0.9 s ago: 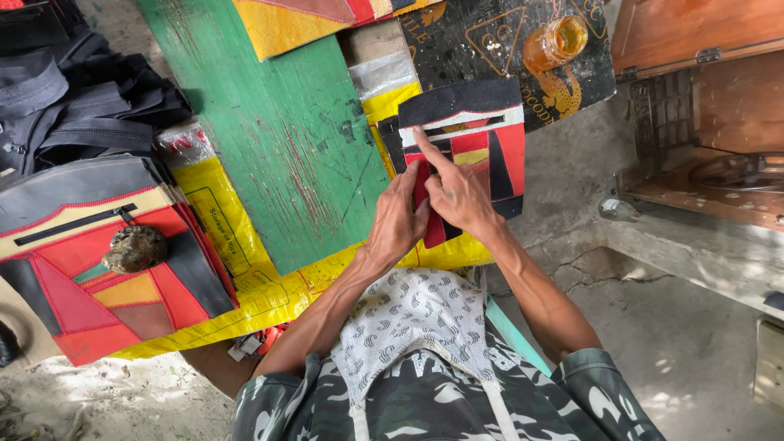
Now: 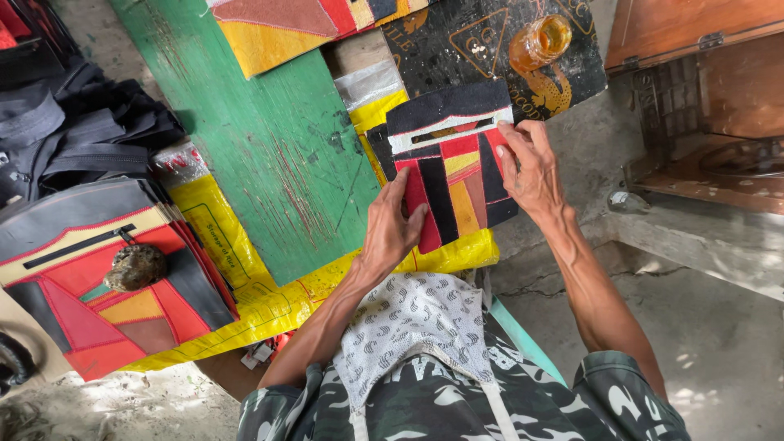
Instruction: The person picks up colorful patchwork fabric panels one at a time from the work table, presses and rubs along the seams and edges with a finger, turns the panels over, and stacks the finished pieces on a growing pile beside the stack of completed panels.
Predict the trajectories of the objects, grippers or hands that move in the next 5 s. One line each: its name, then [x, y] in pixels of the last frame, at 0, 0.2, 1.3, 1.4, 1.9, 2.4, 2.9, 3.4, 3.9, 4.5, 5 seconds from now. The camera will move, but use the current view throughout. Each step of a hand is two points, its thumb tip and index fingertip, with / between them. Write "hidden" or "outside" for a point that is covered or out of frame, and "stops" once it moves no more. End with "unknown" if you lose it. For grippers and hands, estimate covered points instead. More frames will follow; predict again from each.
patchwork panel with white trim and red and black stripes: [451, 167] [456, 165] [434, 130] [393, 106] outside outside outside outside outside outside hidden
left hand: [426, 209]/[407, 166] [420, 210]/[395, 164] [413, 178]/[400, 150] [362, 142]/[355, 125] outside outside outside outside outside outside [131, 111]/outside
right hand: [503, 149]/[503, 127] [521, 143]/[533, 124] [501, 140]/[509, 118] [522, 128]/[539, 108] [466, 111]/[480, 87] [470, 109]/[482, 86] [470, 108]/[480, 86] [472, 106]/[481, 84] [471, 100]/[485, 77] [482, 95]/[493, 73] [481, 91]/[504, 48]

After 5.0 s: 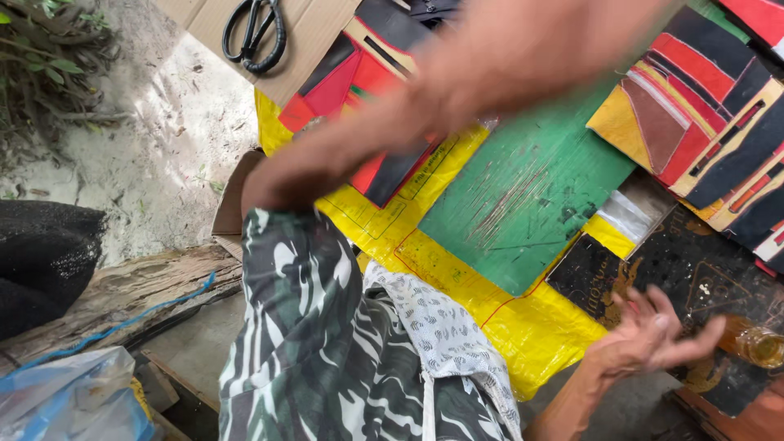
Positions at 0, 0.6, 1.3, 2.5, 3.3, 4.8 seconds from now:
patchwork panel with white trim and pink, orange and yellow patches: hidden [571, 212] [515, 225] [622, 306] [623, 282] [618, 299]
round mottled stone: hidden [312, 133] [697, 305] outside hidden hidden
left hand: [636, 120]/[662, 7] [335, 138]/[318, 116] [687, 334]/[755, 305] [631, 265]/[662, 254] [607, 248]/[646, 226] [606, 264]/[646, 238]
right hand: [665, 323]/[708, 322] [600, 255]/[684, 253] [605, 330]/[664, 357] outside [715, 387]/[729, 356] [565, 381]/[624, 356]

